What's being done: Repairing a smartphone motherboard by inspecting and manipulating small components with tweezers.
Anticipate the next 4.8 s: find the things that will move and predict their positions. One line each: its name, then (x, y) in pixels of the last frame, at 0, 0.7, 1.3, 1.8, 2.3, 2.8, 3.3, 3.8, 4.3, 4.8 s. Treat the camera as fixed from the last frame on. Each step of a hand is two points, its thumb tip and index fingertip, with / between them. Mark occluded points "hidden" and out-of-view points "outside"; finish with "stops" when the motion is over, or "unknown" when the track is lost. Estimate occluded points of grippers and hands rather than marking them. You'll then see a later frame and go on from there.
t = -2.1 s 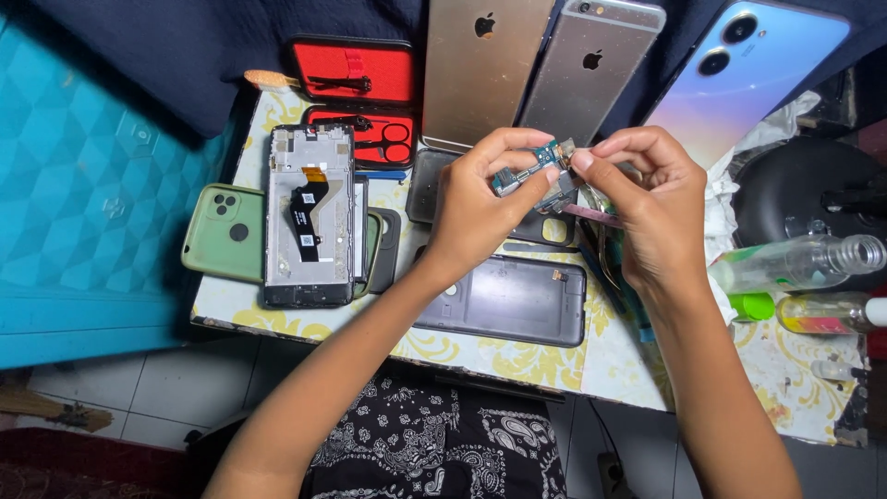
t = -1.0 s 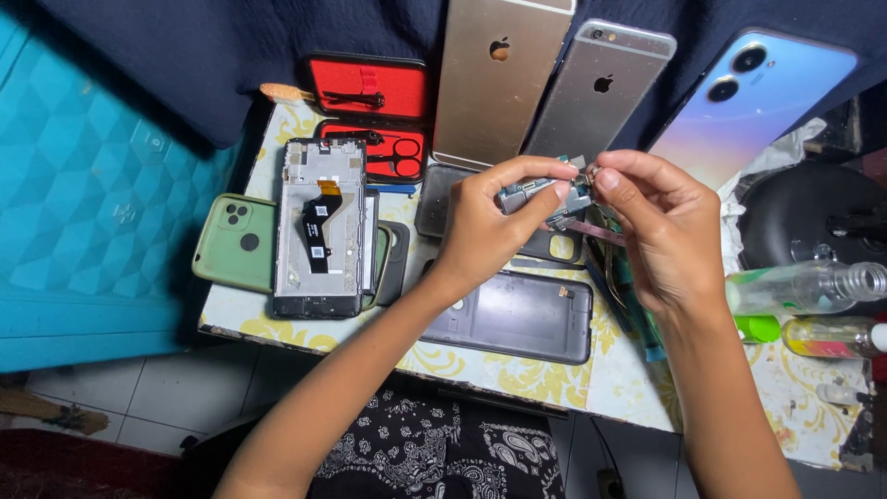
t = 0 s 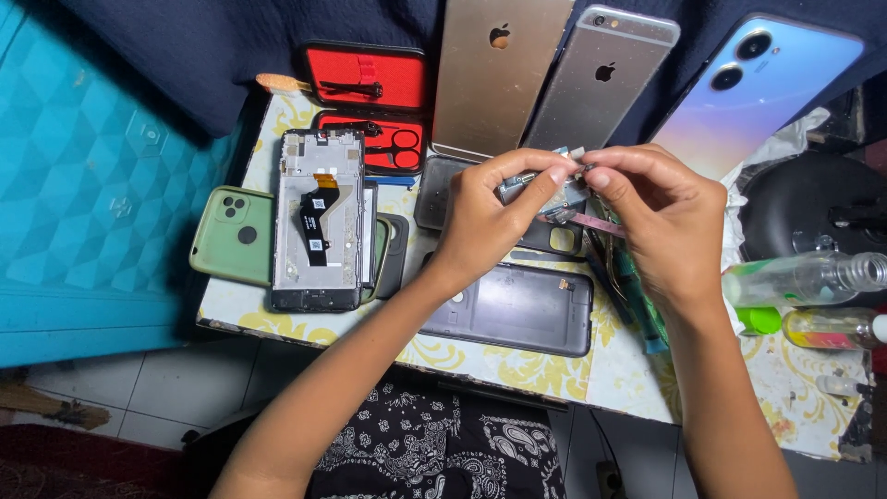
left hand: (563, 167)/(569, 162) (559, 174)/(557, 129) (561, 173)/(557, 130) (562, 170)/(551, 139) (561, 176)/(553, 139) (566, 178)/(557, 142) (552, 170)/(554, 134) (556, 176)/(557, 130) (568, 188)/(561, 133) (566, 186)/(559, 134)
right hand: (582, 165)/(591, 151) (595, 172)/(596, 168) (591, 177)/(591, 174) (593, 174)/(582, 175) (585, 182)/(580, 180) (590, 181)/(581, 182) (595, 176)/(591, 179) (589, 189)/(587, 186) stops

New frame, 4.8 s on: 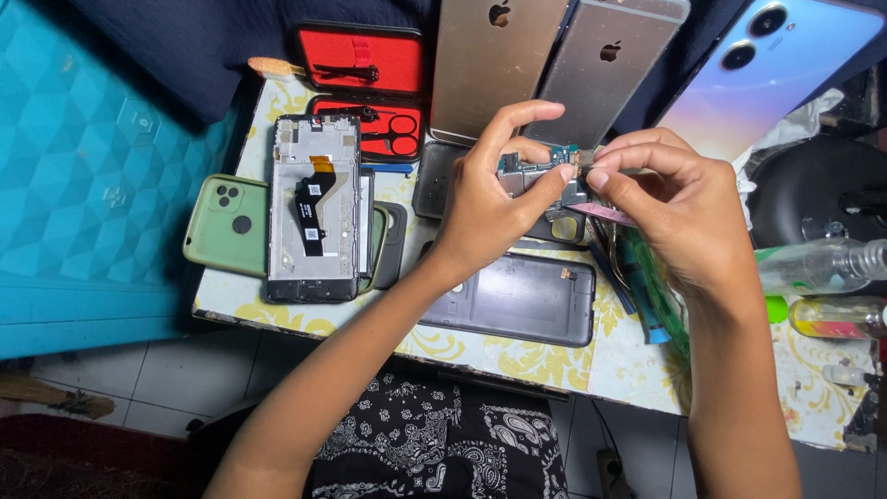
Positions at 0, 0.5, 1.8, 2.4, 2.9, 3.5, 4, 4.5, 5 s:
blue smartphone motherboard: (545, 176) (527, 155) (544, 166) (545, 174) (546, 175) (542, 173) (544, 170) (550, 156) (553, 164)
small black camera module: (583, 171) (545, 299) (539, 294) stops
tiny camera module with copper connector: (567, 273) hidden (594, 180) (591, 170) (585, 170) (580, 169) (603, 162) (617, 148) (603, 153)
left hand: (567, 172)/(560, 117) (538, 145)/(525, 108) (550, 156)/(547, 116) (559, 167)/(559, 123) (569, 171)/(556, 126) (569, 169)/(555, 123) (574, 167)/(546, 111) (566, 159)/(564, 150) (573, 168)/(576, 155)
right hand: (595, 173)/(592, 173) (556, 297)/(556, 302) (604, 190)/(608, 183) (599, 173)/(625, 163) (599, 170)/(614, 162) (586, 175)/(611, 153) (611, 165)/(630, 148) (623, 151)/(636, 141) (615, 156)/(622, 145)

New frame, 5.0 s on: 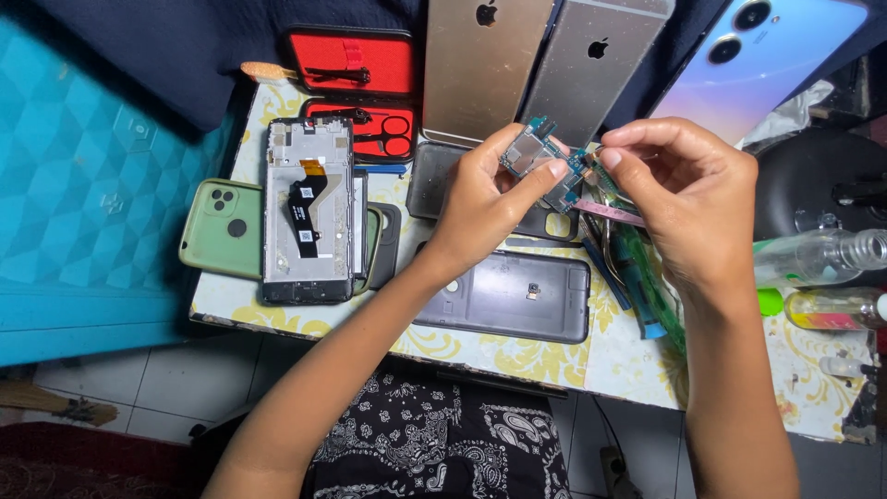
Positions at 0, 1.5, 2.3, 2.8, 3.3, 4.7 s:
tiny camera module with copper connector: (593, 148) (622, 142) (586, 151) (590, 147) (577, 156) (594, 149)
left hand: (563, 164)/(567, 151) (565, 163)/(548, 143) (570, 170)/(575, 150) (561, 163)/(557, 156) (568, 166)/(569, 158) (560, 164)/(573, 145)
right hand: (605, 151)/(611, 140) (637, 137)/(658, 132) (599, 152)/(602, 149) (604, 144)/(599, 139) (585, 162)/(587, 150) (607, 145)/(613, 150)

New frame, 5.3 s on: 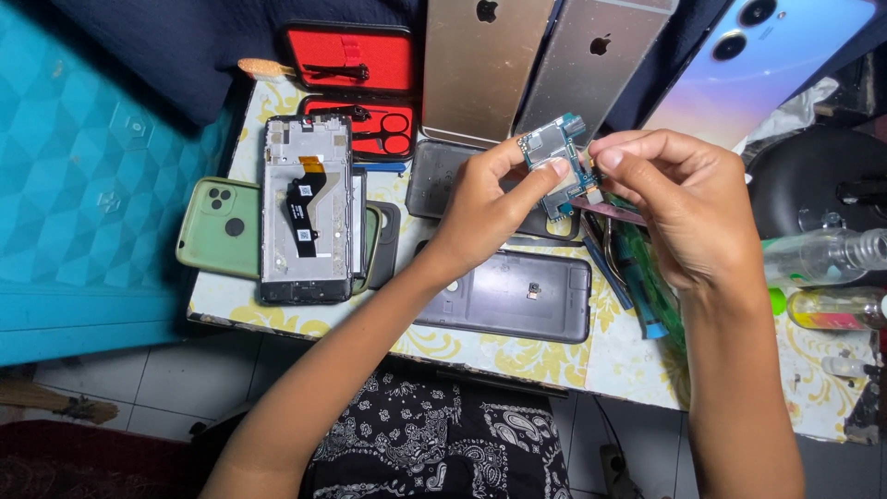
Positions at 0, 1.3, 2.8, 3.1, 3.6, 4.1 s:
blue smartphone motherboard: (557, 164) (556, 165) (548, 160) (553, 155) (556, 154) (546, 146)
tiny camera module with copper connector: (588, 154) (580, 154) (574, 157) (582, 146) (584, 151) (577, 138)
left hand: (563, 166)/(574, 146) (564, 167)/(577, 152) (563, 162)/(567, 148) (553, 153)/(576, 138) (565, 158)/(576, 137) (550, 147)/(553, 132)
right hand: (603, 155)/(606, 162) (594, 154)/(599, 159) (586, 158)/(589, 151) (595, 151)/(597, 137) (586, 156)/(582, 160) (597, 162)/(600, 148)

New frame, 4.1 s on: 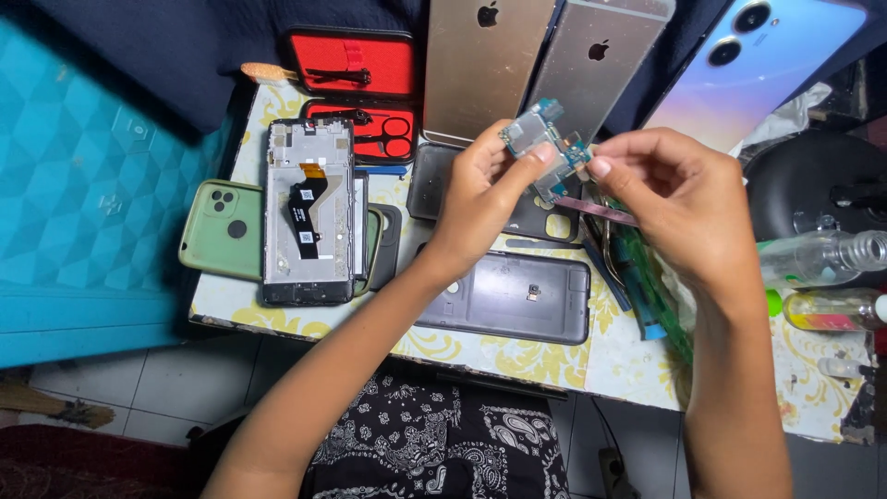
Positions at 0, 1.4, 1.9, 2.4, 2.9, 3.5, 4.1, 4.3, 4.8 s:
blue smartphone motherboard: (545, 150) (532, 143) (552, 152) (558, 158) (542, 162) stops
pink tweezers: (600, 211) (688, 120) (671, 126) (685, 129) (679, 130) (675, 132) (689, 135) stops
tiny camera module with copper connector: (575, 141) (557, 130) (578, 138) (584, 146) (568, 146) (565, 152) (570, 153) (568, 149) (564, 157)
left hand: (549, 150)/(552, 136) (534, 145)/(538, 133) (564, 157)/(554, 147) (574, 163)/(567, 147) (554, 150)/(547, 153) (556, 155)/(547, 155) (550, 154)/(548, 153) (548, 152)/(548, 149) (557, 161)/(550, 161)
right hand: (595, 166)/(597, 152) (643, 128)/(684, 111) (632, 124)/(656, 113) (637, 128)/(668, 120) (638, 125)/(666, 116) (623, 135)/(664, 121) (625, 138)/(669, 127) (628, 135)/(667, 125) (620, 141)/(664, 136)

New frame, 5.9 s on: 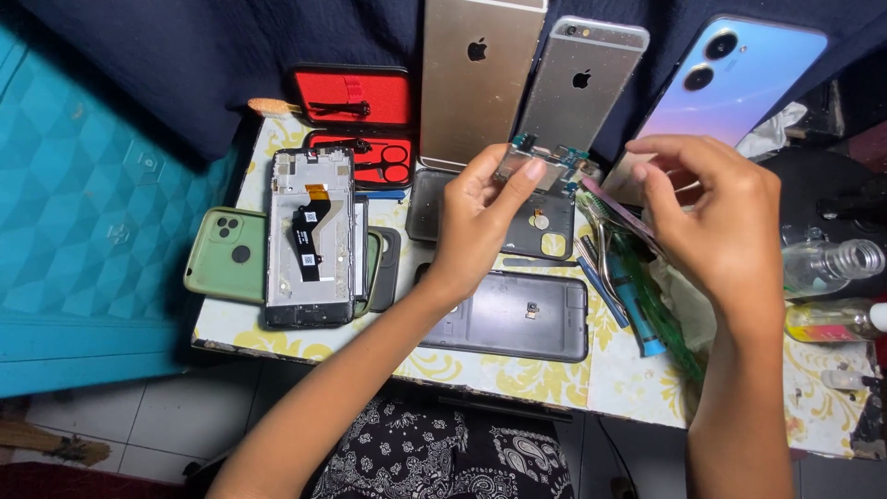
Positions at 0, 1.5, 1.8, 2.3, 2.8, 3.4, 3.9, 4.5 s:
blue smartphone motherboard: (549, 166) (547, 172) (549, 176) (548, 177) (549, 181) (551, 181) (550, 145) (521, 151)
left hand: (535, 167)/(543, 154) (514, 173)/(522, 207) (517, 175)/(528, 208) (508, 174)/(523, 208) (511, 172)/(522, 207) (517, 171)/(525, 207) (525, 160)/(514, 154) (494, 139)/(495, 133)
right hand: (645, 166)/(628, 156) (620, 161)/(635, 138) (596, 185)/(630, 141) (610, 171)/(627, 150) (550, 225)/(586, 163) (550, 219)/(586, 161) (553, 246)/(551, 209) (530, 312)/(524, 304)

